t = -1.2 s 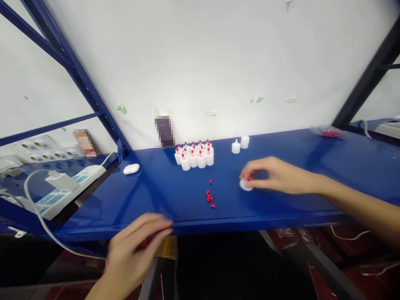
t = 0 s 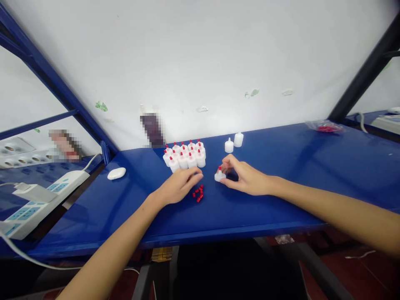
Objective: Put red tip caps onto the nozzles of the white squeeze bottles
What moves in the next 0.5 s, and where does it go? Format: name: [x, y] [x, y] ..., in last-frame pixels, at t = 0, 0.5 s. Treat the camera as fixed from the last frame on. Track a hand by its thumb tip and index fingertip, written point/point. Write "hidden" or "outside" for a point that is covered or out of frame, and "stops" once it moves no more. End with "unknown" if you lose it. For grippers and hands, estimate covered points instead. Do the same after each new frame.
left hand: [203, 176]/[202, 180] [205, 177]/[210, 168]
right hand: [222, 181]/[224, 172] [219, 171]/[211, 179]

